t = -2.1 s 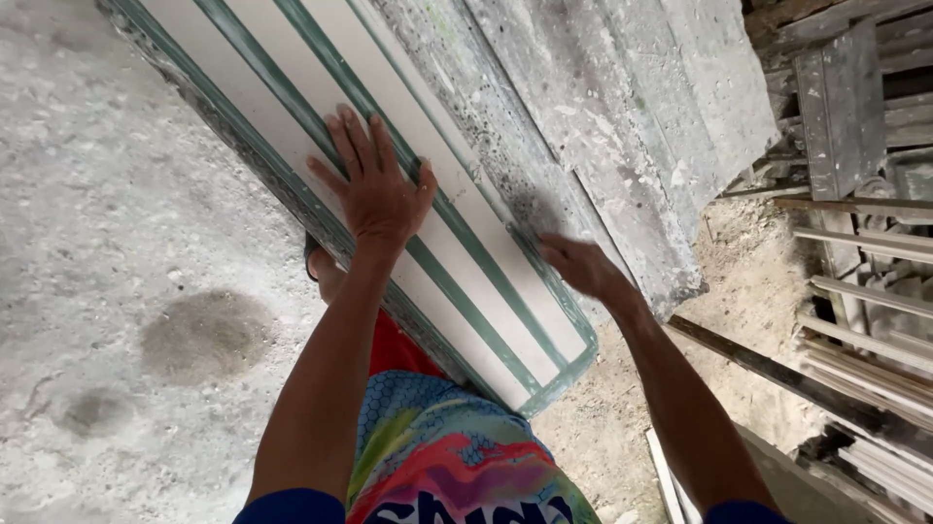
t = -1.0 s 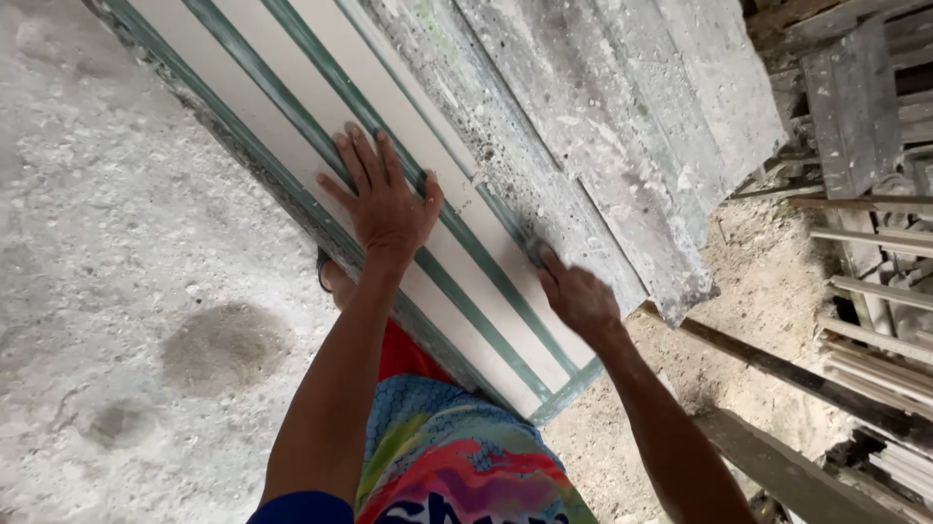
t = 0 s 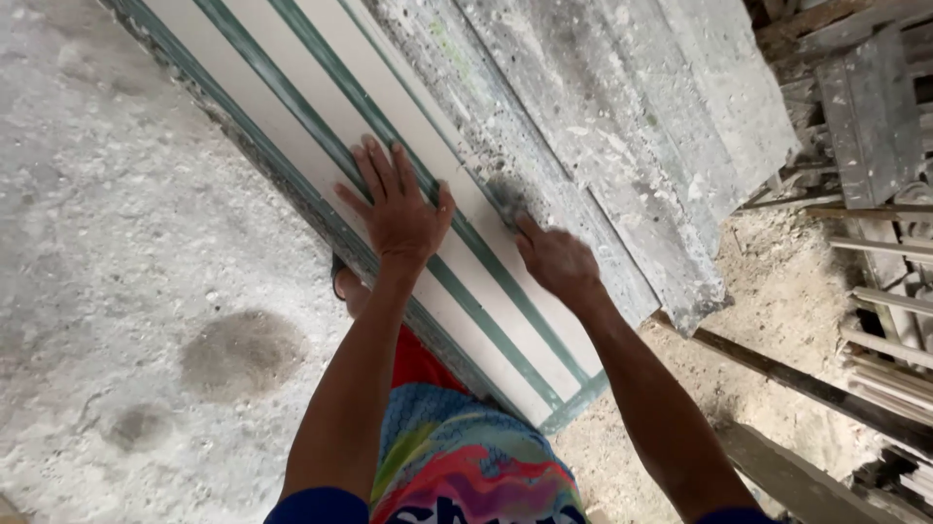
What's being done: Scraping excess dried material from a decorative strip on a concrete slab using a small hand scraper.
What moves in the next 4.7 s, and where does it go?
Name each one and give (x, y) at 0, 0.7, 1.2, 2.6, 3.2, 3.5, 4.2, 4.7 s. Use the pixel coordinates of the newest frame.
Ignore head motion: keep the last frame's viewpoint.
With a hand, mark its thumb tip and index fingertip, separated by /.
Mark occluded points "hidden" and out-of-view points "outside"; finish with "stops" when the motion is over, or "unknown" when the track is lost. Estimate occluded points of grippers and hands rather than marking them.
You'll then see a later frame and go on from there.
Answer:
small metal hand scraper: (518, 218) (467, 158) (471, 159) (626, 367) (610, 344) (592, 333) (505, 289) (540, 326)
right hand: (515, 241)/(520, 225) (462, 177)/(470, 167) (469, 177)/(474, 169) (631, 391)/(630, 370) (611, 358)/(608, 355) (590, 355)/(591, 327) (500, 313)/(510, 293) (533, 347)/(538, 328)

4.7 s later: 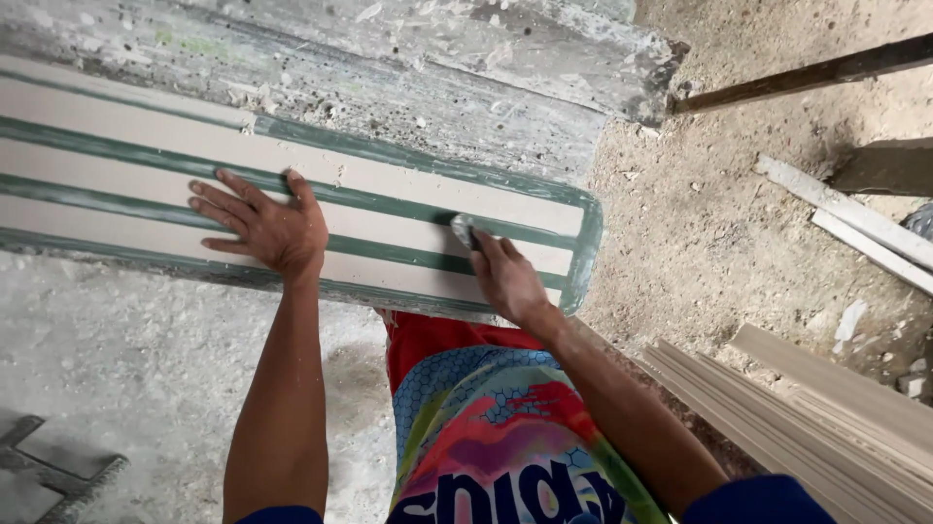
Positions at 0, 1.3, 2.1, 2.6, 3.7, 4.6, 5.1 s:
small metal hand scraper: (466, 231) (586, 251) (733, 326) (595, 285) (450, 311) (310, 305) (237, 294)
left hand: (288, 173)/(218, 169) (291, 172)/(222, 170) (689, 367)/(695, 344) (324, 193)/(252, 177) (306, 213)/(223, 194) (174, 250)/(131, 232) (40, 247)/outside
right hand: (470, 256)/(471, 232) (584, 271)/(581, 244) (741, 333)/(727, 326) (610, 290)/(610, 283) (481, 331)/(442, 310) (332, 334)/(305, 304) (240, 321)/(252, 289)

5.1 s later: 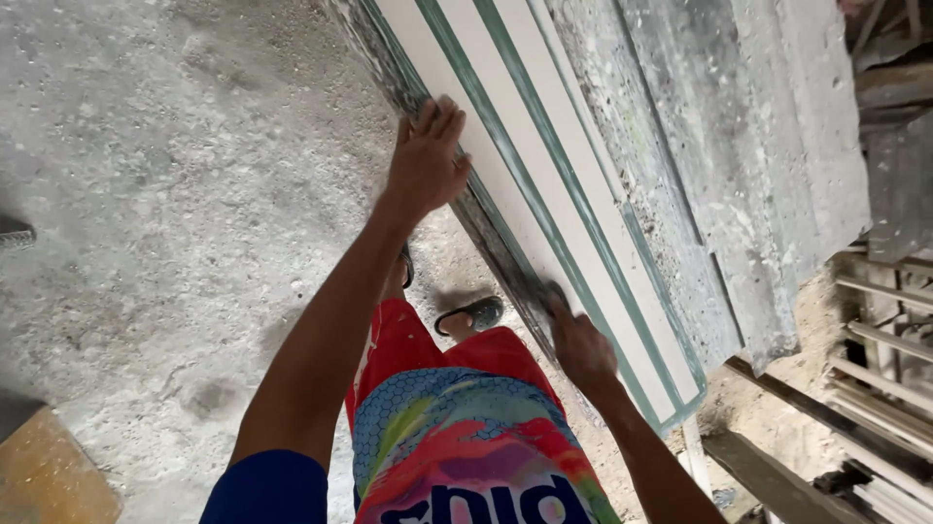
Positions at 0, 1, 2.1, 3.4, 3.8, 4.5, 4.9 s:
small metal hand scraper: (550, 297) (561, 244) (510, 163) (629, 288) (598, 212) (633, 274) (551, 128)
left hand: (468, 157)/(458, 109) (460, 150)/(436, 69) (436, 138)/(402, 44) (531, 159)/(485, 74) (526, 174)/(484, 78) stops
right hand: (551, 321)/(553, 298) (564, 268)/(559, 241) (511, 181)/(512, 162) (631, 305)/(635, 286) (599, 231)/(598, 212) (634, 294)/(639, 268) (554, 143)/(555, 119)

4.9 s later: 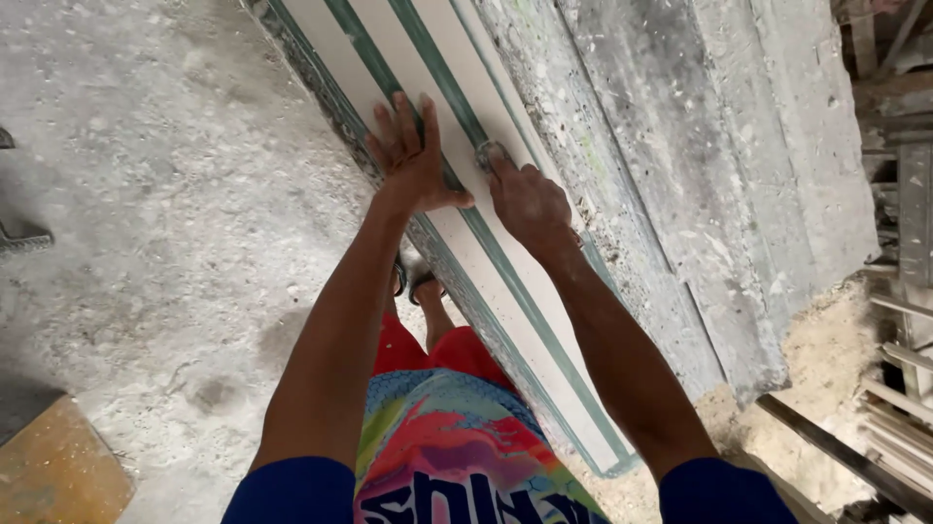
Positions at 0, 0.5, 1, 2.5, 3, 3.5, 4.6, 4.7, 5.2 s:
small metal hand scraper: (491, 159) (467, 122) (606, 287) (578, 210) (606, 254) (515, 84) (532, 133) (505, 88) (530, 144)
right hand: (492, 175)/(498, 148) (462, 146)/(469, 118) (602, 303)/(610, 284) (571, 231)/(576, 210) (600, 268)/(604, 252) (515, 95)/(515, 89) (525, 147)/(533, 134) (507, 98)/(510, 98) (528, 162)/(537, 151)

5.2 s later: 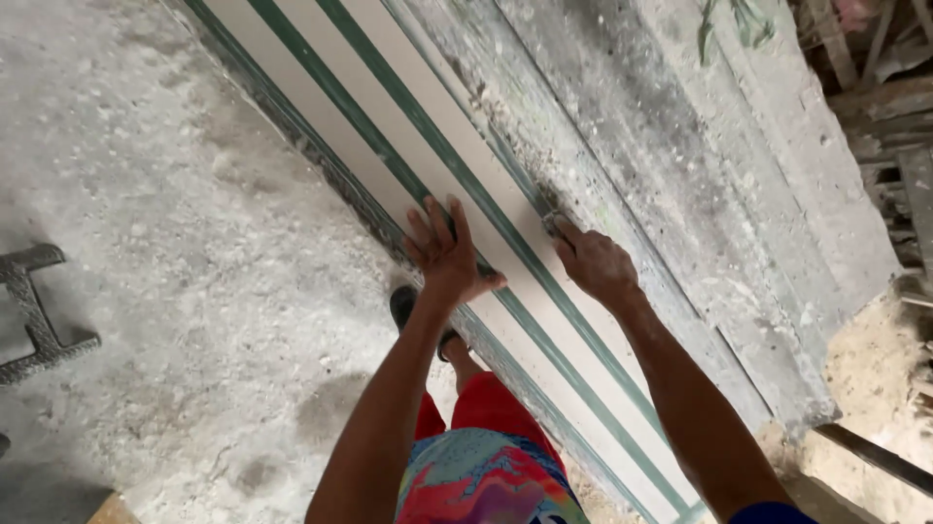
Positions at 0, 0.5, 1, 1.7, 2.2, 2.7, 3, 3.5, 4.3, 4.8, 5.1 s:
small metal hand scraper: (555, 224) (492, 115) (439, 68) (401, 21) (430, 58) (479, 116) (383, 1) (427, 54) (415, 40) outside outside
left hand: (504, 282)/(454, 201) (502, 279)/(454, 200) (501, 280)/(452, 201) (333, 43)/outside (343, 52)/outside (343, 77)/outside (343, 79)/outside (332, 70)/outside (330, 67)/outside (317, 45)/outside outside
right hand: (557, 242)/(562, 228) (481, 127)/(491, 121) (440, 82)/(446, 73) (398, 22)/(410, 27) (424, 70)/(437, 61) (471, 126)/(485, 118) (381, 16)/outside (425, 73)/(436, 56) (404, 51)/(422, 41) outside outside

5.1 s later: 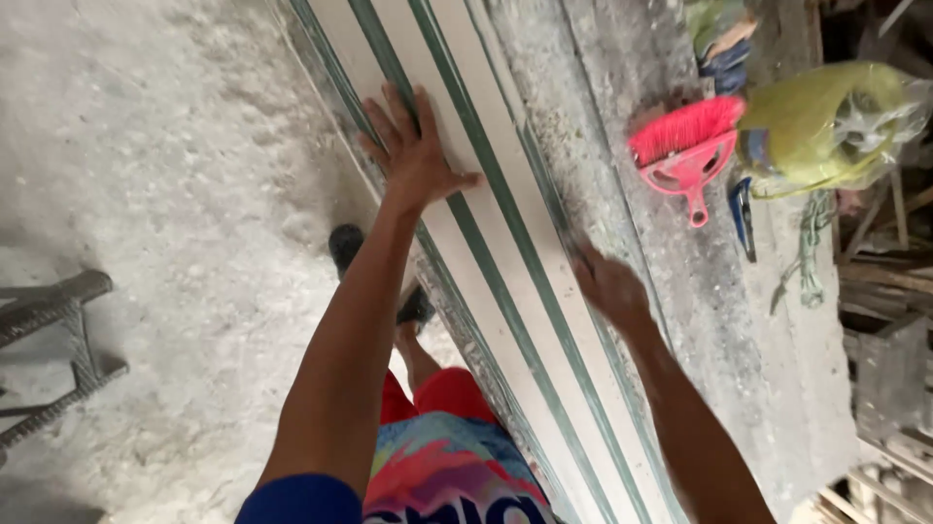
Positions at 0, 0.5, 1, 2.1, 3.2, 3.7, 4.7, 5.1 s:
small metal hand scraper: (579, 250) (550, 163) (508, 107) (509, 91) (506, 67) (609, 333) (495, 67) (480, 29)
left hand: (488, 182)/(419, 93) (476, 187)/(410, 99) (477, 190)/(408, 98) (471, 188)/(410, 97) (477, 189)/(414, 98) (481, 188)/(417, 96) (476, 193)/(424, 111) (446, 132)/(412, 63)
right hand: (581, 266)/(582, 244) (540, 168)/(548, 153) (506, 116)/(512, 102) (505, 117)/(504, 98) (501, 64)/(509, 69) (619, 330)/(599, 340) (492, 82)/(500, 69) (470, 36)/(488, 35)

